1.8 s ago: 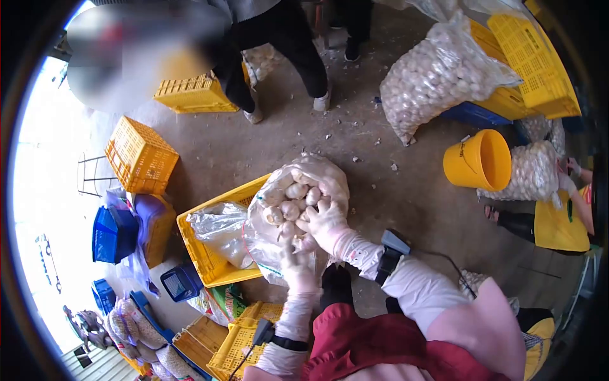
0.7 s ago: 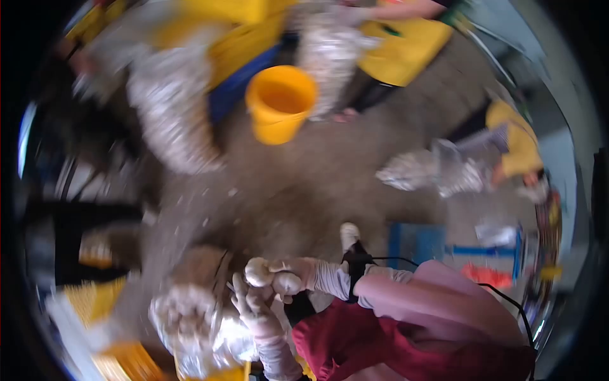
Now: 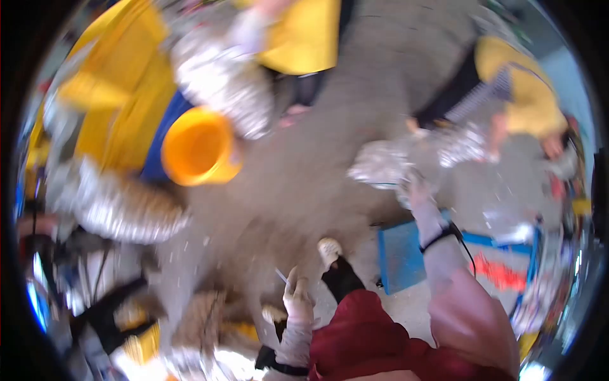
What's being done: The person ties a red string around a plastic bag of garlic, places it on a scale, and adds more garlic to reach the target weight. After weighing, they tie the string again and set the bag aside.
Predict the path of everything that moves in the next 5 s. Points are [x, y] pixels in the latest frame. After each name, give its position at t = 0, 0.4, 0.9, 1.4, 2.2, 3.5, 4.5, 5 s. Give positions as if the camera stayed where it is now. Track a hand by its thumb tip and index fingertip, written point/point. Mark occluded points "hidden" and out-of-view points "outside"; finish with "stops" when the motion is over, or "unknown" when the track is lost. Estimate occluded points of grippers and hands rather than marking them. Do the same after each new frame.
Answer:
large clear bag full of garlic: [198, 333] [198, 333] [206, 337] [224, 332] [415, 339] [470, 281] [468, 279] [460, 280]
thin metal needle tool: [282, 276] outside hidden hidden [438, 366] hidden [494, 269] [466, 270]
left hand: [300, 282]/[296, 271] [213, 378]/[210, 377] [193, 376]/[194, 375] [202, 379]/[203, 372] [445, 367]/[443, 364] [490, 265]/[490, 271] [497, 272]/[494, 267] [472, 279]/[467, 276]
right hand: [409, 172]/[406, 170] [217, 363]/[205, 360] [183, 353]/[177, 349] [242, 345]/[242, 343] [466, 374]/[464, 373] [512, 299]/[517, 288] [484, 298]/[481, 281] [486, 299]/[482, 286]

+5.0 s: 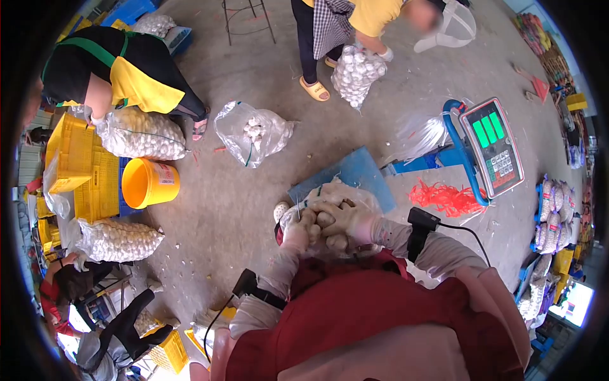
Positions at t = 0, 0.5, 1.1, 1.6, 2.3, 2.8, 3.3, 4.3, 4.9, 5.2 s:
thin metal needle tool: [298, 208] [294, 209] hidden hidden hidden hidden hidden hidden hidden [228, 150]
handful of garlic bulbs: [324, 225] [333, 227] [323, 207] [240, 138] hidden hidden hidden hidden hidden hidden
handful of garlic bulbs: hidden hidden hidden hidden hidden hidden [354, 213] [347, 197] [281, 125] [242, 102]
left hand: [312, 216]/[313, 213] [322, 216]/[325, 199] [283, 203]/[299, 197] [221, 136]/[225, 133] [319, 202]/[328, 199] [336, 199]/[342, 193] [362, 225]/[359, 197] [336, 202]/[351, 200] [243, 105]/[242, 118] [240, 145]/[241, 145]
right hand: [334, 239]/[318, 223] [342, 234]/[327, 220] [341, 207]/[335, 200] [232, 124]/[235, 127] [333, 214]/[331, 196] [352, 223]/[354, 190] [346, 223]/[353, 195] [356, 196]/[343, 194] [278, 124]/[275, 125] [241, 92]/[246, 99]

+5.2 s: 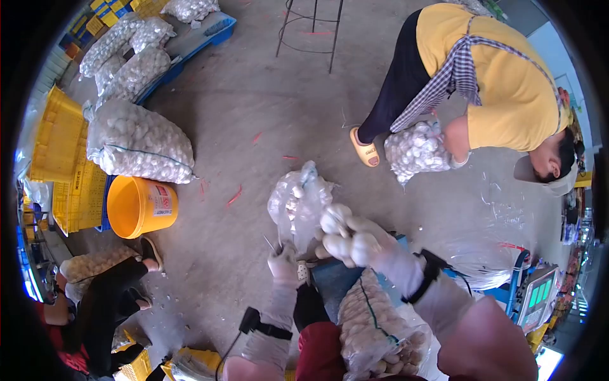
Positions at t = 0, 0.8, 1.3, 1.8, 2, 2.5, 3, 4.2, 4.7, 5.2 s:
clear bag with a little garlic: [300, 205] [301, 210] [313, 229] [311, 237] stops
thin metal needle tool: [270, 246] [250, 259] [251, 271] [285, 341] hidden hidden hidden hidden hidden [274, 223]
handful of garlic bulbs: hidden hidden hidden hidden hidden hidden [396, 367] outside [431, 380] [321, 246]
left hand: [289, 244]/[290, 244] [265, 254]/[269, 259] [265, 262]/[270, 265] [316, 341]/[313, 326] outside/[404, 379] [375, 356]/[375, 349] [386, 361]/[391, 357] [411, 375]/[416, 374] [435, 372]/[434, 357] [298, 219]/[312, 216]
right hand: [349, 220]/[349, 228] [322, 202]/[326, 202] [359, 204]/[356, 214] [441, 356]/[437, 345] [430, 374]/[431, 358] [418, 373]/[426, 353] [398, 370]/[398, 365] outside [440, 376]/[433, 365] [324, 239]/[320, 221]

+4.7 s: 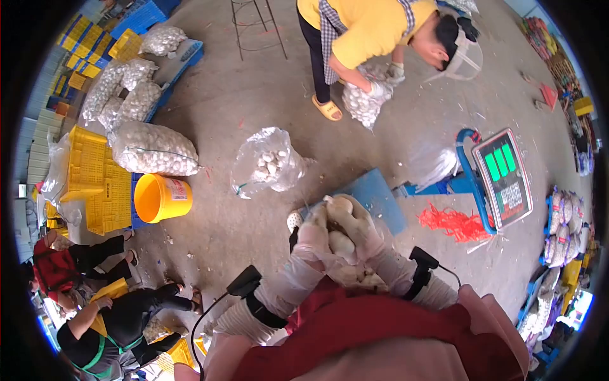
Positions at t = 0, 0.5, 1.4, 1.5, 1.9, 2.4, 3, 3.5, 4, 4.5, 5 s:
thin metal needle tool: hidden [226, 145] [323, 223] [334, 232] hidden hidden hidden [268, 220] hidden hidden hidden
handful of garlic bulbs: [340, 229] [253, 150] hidden hidden hidden hidden hidden hidden hidden hidden hidden
handful of garlic bulbs: hidden hidden hidden hidden [356, 256] [363, 257] [269, 167] hidden hidden hidden hidden
left hand: [334, 214]/[338, 205] [238, 139]/[249, 137] [344, 237]/[343, 228] [346, 242]/[342, 233] [367, 256]/[365, 243] [383, 272]/[375, 248] [248, 158]/[259, 166] [281, 221]/[293, 217] [340, 262]/[347, 259] [350, 274]/[355, 266] [385, 282]/[380, 262]
right hand: [333, 212]/[332, 207] [247, 141]/[248, 135] [364, 239]/[369, 228] [366, 243]/[367, 228] [359, 259]/[360, 241] [362, 262]/[358, 252] [259, 158]/[257, 162] [369, 264]/[362, 260] [372, 265]/[369, 258] [363, 273]/[360, 257] [375, 266]/[373, 255]

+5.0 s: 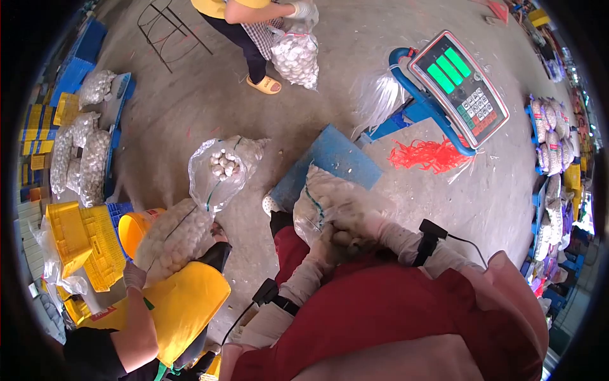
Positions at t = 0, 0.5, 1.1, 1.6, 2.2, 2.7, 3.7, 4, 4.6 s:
large clear bag full of garlic: [335, 208] [335, 208] [335, 208] [335, 208] [335, 208] [340, 210] [318, 213] stops
thin metal needle tool: hidden [300, 232] [284, 242] hidden hidden hidden hidden hidden hidden
handful of garlic bulbs: hidden [338, 233] [316, 232] [199, 162] hidden hidden hidden hidden hidden
handful of garlic bulbs: hidden hidden hidden hidden hidden [350, 236] [233, 221] [198, 194] hidden
left hand: [356, 244]/[346, 223] [335, 222]/[347, 221] [292, 228]/[307, 215] [188, 184]/[199, 177] [337, 231]/[339, 222] [343, 239]/[344, 228] [211, 213]/[217, 195] [187, 184]/[197, 176] [208, 196]/[216, 187]
right hand: [341, 229]/[337, 218] [321, 211]/[319, 206] [302, 233]/[300, 227] [203, 161]/[201, 158] [348, 229]/[343, 219] [357, 224]/[352, 215] [224, 222]/[219, 213] [194, 197]/[192, 191] [260, 220]/[254, 212]

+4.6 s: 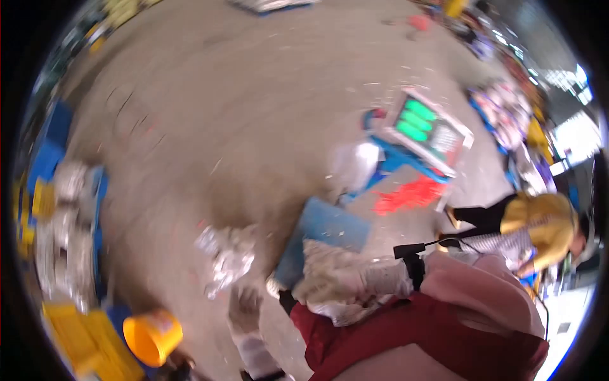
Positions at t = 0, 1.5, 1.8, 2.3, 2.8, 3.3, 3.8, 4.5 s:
thin metal needle tool: hidden hidden [313, 289] [316, 295] [270, 296] [230, 294] [199, 268] hidden
handful of garlic bulbs: hidden hidden [344, 292] [358, 289] [340, 295] [248, 283] [218, 263] hidden
left hand: [232, 296]/[236, 286] [327, 281]/[324, 272] [328, 285]/[331, 277] [327, 287]/[338, 278] [334, 287]/[325, 279] [246, 283]/[239, 281] [203, 263]/[205, 258] [315, 280]/[319, 283]
right hand: [311, 304]/[300, 299] [342, 280]/[333, 267] [343, 287]/[333, 276] [369, 286]/[358, 290] [349, 281]/[341, 276] [247, 287]/[241, 285] [209, 253]/[207, 253] [331, 293]/[327, 286]

